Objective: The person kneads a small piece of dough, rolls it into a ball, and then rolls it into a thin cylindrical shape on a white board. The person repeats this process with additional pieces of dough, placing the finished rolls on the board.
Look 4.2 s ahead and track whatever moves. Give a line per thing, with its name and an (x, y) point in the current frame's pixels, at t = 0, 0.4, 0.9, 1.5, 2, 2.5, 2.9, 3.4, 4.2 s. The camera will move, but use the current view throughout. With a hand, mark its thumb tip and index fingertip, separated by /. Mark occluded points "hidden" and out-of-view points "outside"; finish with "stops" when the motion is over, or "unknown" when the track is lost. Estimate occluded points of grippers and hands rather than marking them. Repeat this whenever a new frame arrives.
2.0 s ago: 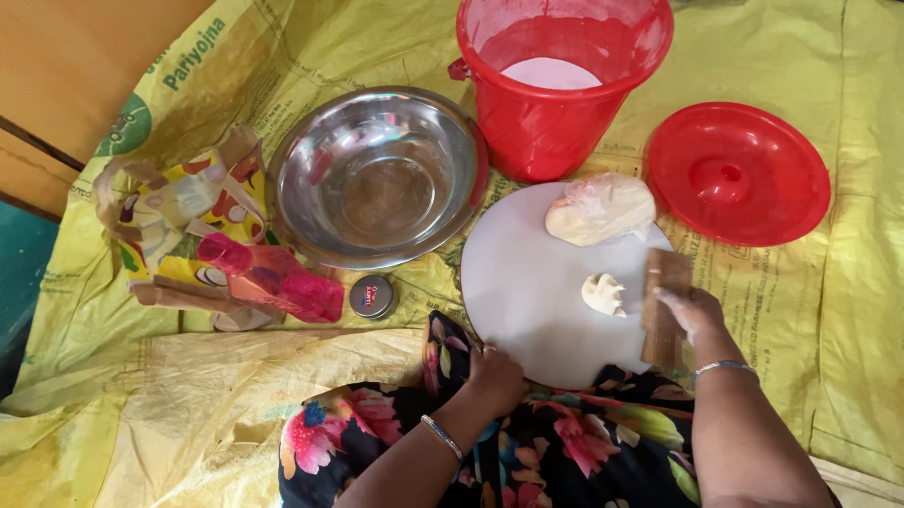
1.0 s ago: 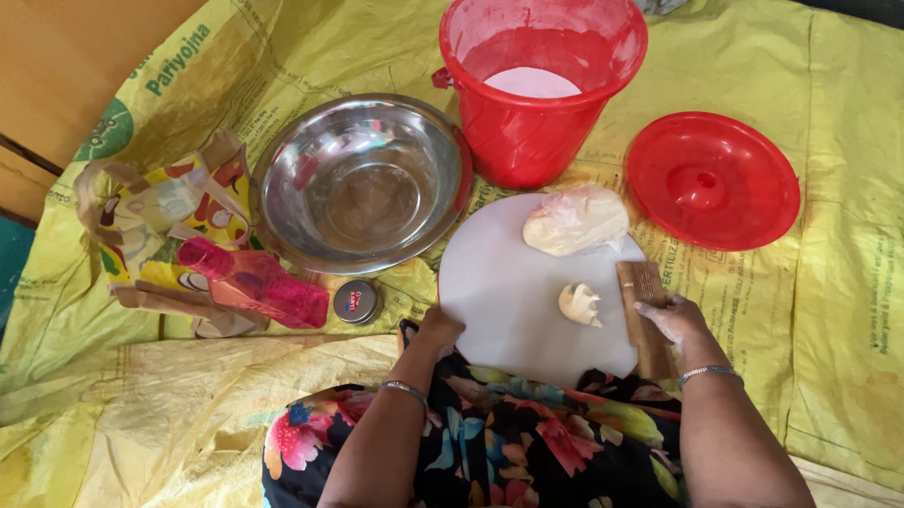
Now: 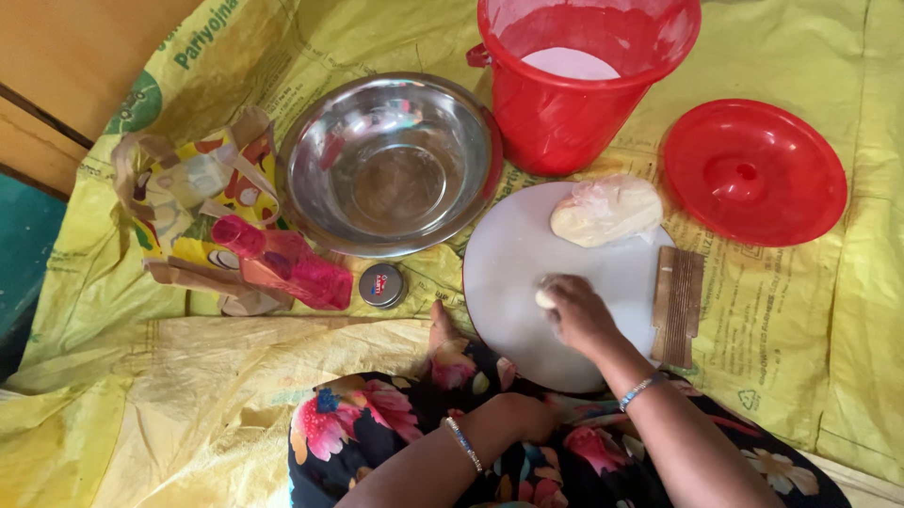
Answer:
small piece of dough: (548, 296) (546, 299) (515, 287) (546, 284) stops
left hand: (540, 436)/(549, 431) (509, 384)/(505, 373) (425, 319)/(420, 315) (415, 308)/(406, 310) (451, 385)/(440, 330) (384, 306)/(367, 300) (436, 333)/(417, 332) (382, 337)/(372, 333) (396, 321)/(388, 318)
right hand: (552, 310)/(545, 291) (563, 289)/(568, 259) (501, 276)/(515, 282) (523, 304)/(522, 276) (672, 293)/(665, 291) (540, 322)/(534, 326) (502, 377)/(497, 370) (505, 335)/(501, 337) (526, 365)/(542, 364)

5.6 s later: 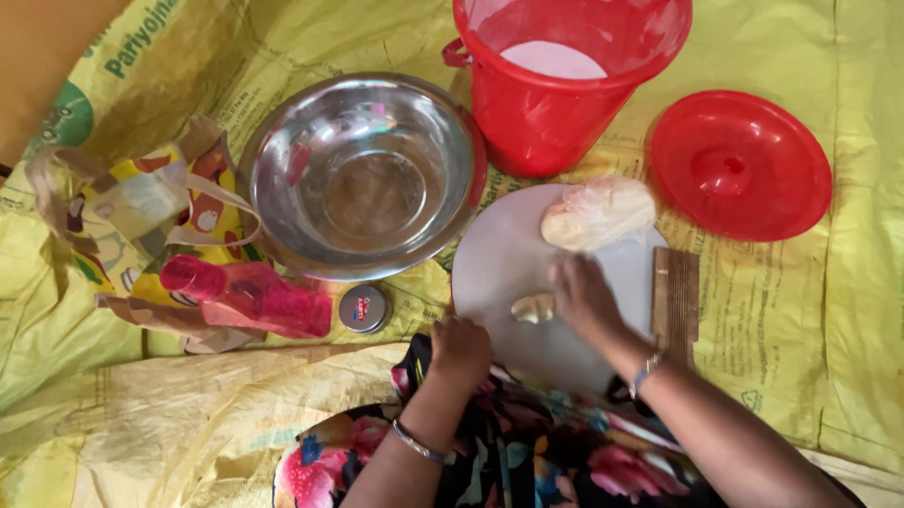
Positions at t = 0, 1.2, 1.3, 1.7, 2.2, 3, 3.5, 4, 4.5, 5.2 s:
small piece of dough: (534, 308) (516, 334) (517, 332) (516, 344) (512, 332) (506, 328) (508, 331) (521, 325) (592, 357) (586, 327)
large dough lump in plastic wrap: (597, 214) (597, 214) (597, 214) (597, 214) (602, 229) (720, 185) (678, 190) (695, 191) stops
grooved wooden block: (675, 308) (675, 308) (675, 308) (725, 354) stops
red plastic bucket lid: (739, 165) (739, 165) (739, 165) (739, 165) (739, 165) (764, 183) (729, 179) stops
left hand: (484, 348)/(475, 340) (486, 277)/(532, 303) (498, 283)/(527, 311) (536, 314)/(529, 308) (542, 314)/(531, 311) (536, 313)/(525, 312) (539, 314)/(527, 314) (499, 289)/(521, 281) (566, 348)/(568, 315) (487, 296)/(502, 270)
right hand: (554, 272)/(559, 276) (548, 304)/(554, 292) (584, 289)/(600, 266) (692, 334)/(754, 286) (634, 250)/(602, 196) (697, 195)/(756, 160) (663, 219)/(702, 165) (519, 325)/(531, 292) (623, 298)/(584, 288) (610, 269)/(594, 314)

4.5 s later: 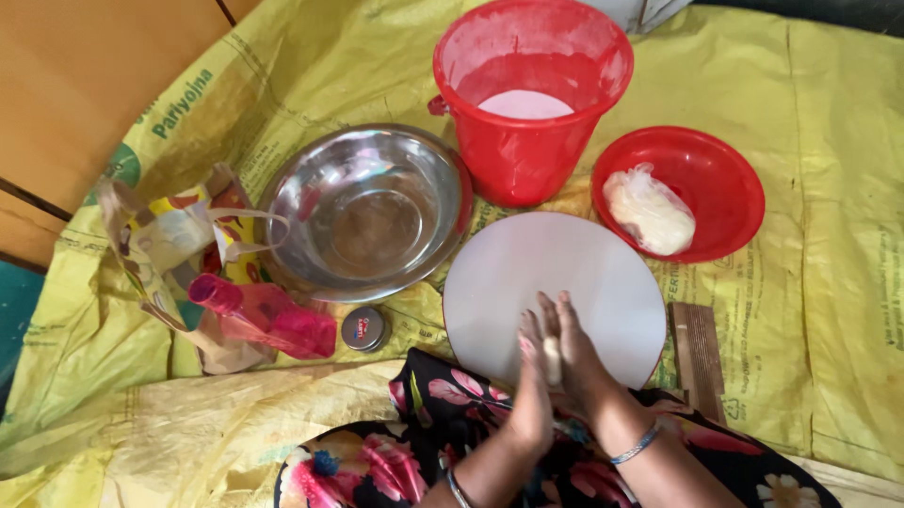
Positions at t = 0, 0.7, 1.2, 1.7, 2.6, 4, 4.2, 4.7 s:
small piece of dough: (552, 358) (542, 329) (489, 323) (495, 346) (548, 354) (539, 341) (514, 317) (482, 335)
left hand: (518, 344)/(528, 322) (452, 308)/(469, 289) (464, 297)/(485, 288) (476, 299)/(487, 334) (507, 371)/(515, 330) (415, 313)/(436, 283) (432, 311)/(465, 290) (469, 318)/(489, 294)
right hand: (571, 300)/(543, 299) (556, 275)/(547, 316) (546, 278)/(516, 278) (557, 275)/(525, 289) (554, 286)/(519, 290) (566, 274)/(552, 319) (556, 283)/(512, 289) (580, 273)/(543, 272)

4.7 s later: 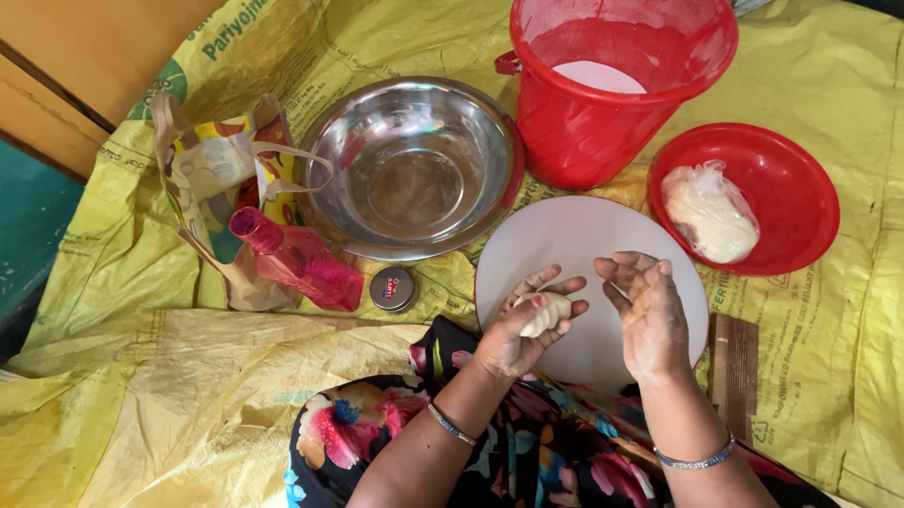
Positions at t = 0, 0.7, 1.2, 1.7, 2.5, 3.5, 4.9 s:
small piece of dough: (544, 312) (527, 318) (562, 339) (591, 330) (564, 338) (557, 318) (583, 326)
left hand: (536, 292)/(556, 272) (526, 281)/(538, 305) (540, 304)/(578, 292) (555, 329)/(576, 293) (499, 288)/(508, 255) (594, 343)/(583, 329) (589, 328)/(601, 312)
right hand: (668, 265)/(621, 258) (639, 267)/(596, 276) (587, 292)/(565, 274) (631, 287)/(595, 272) (583, 300)/(565, 312) (640, 264)/(593, 256) (620, 272)/(603, 256)

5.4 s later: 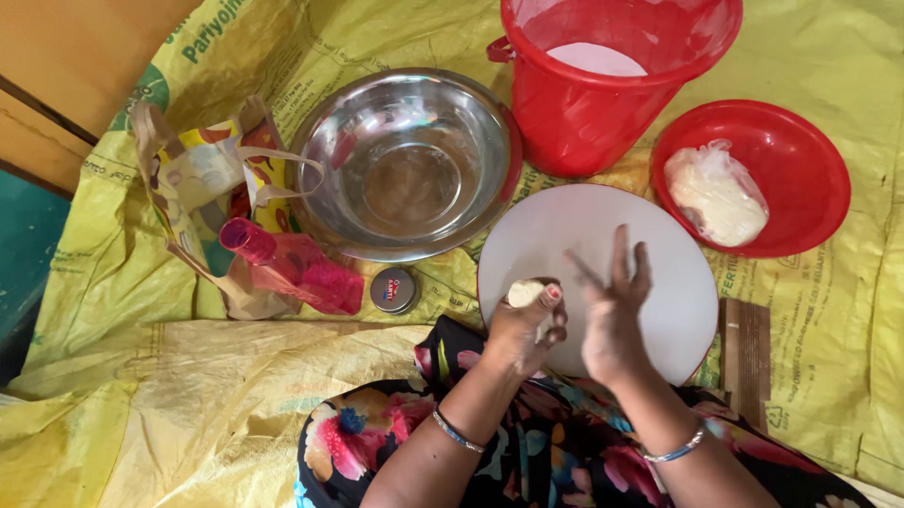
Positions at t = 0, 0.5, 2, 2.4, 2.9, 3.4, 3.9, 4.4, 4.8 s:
small piece of dough: (531, 303) (576, 340) (525, 284) (512, 288) (546, 306) (564, 314) (549, 306) (515, 293) (528, 320)
left hand: (554, 285)/(557, 285) (593, 376)/(602, 347) (500, 268)/(539, 257) (527, 276)/(532, 264) (586, 323)/(571, 310) (598, 362)/(594, 313) (538, 276)/(563, 280) (539, 283)/(535, 259) (527, 271)/(527, 304)
right hand: (592, 295)/(564, 258) (622, 286)/(551, 282) (581, 336)/(574, 256) (633, 282)/(625, 244) (595, 285)/(584, 266) (572, 315)/(565, 299) (564, 303)/(559, 283) (579, 306)/(584, 273) (610, 287)/(611, 268)

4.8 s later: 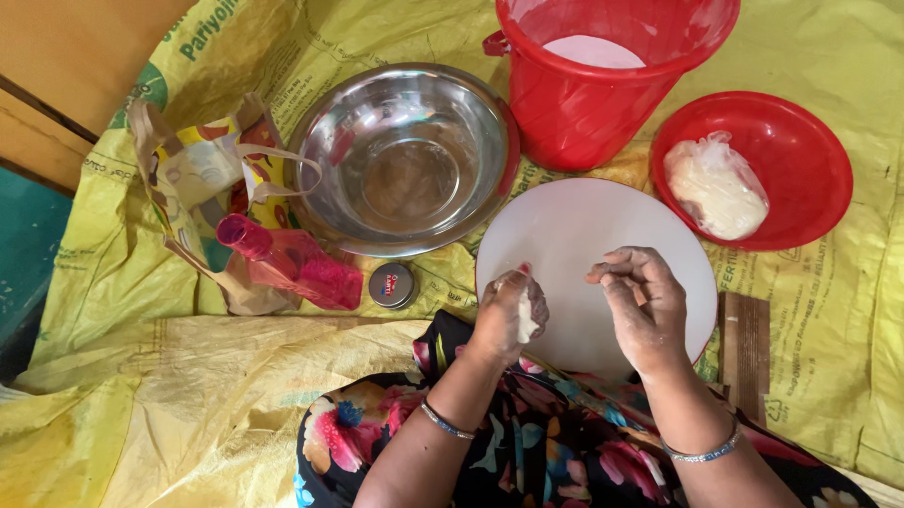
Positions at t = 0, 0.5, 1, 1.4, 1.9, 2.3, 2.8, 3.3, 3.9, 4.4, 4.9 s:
small piece of dough: (527, 313) (568, 335) (541, 334) (569, 334) (584, 344) (556, 331) (663, 294) (659, 270) (654, 264) (609, 269) (568, 306)
left hand: (526, 265)/(526, 297) (521, 298)/(582, 270) (506, 269)/(483, 235) (549, 335)/(545, 259) (570, 327)/(550, 267) (525, 281)/(481, 238) (581, 432)/(585, 417) (575, 439)/(575, 427) (567, 426)/(574, 398) (546, 386)/(540, 370) (498, 340)/(496, 322)
right hand: (610, 280)/(610, 260) (621, 271)/(592, 250) (576, 318)/(534, 294) (618, 294)/(561, 263) (616, 288)/(561, 250) (568, 287)/(548, 305) (729, 227)/(686, 263) (690, 238)/(684, 234) (671, 257)/(693, 228) (607, 285)/(608, 265) (569, 293)/(586, 261)

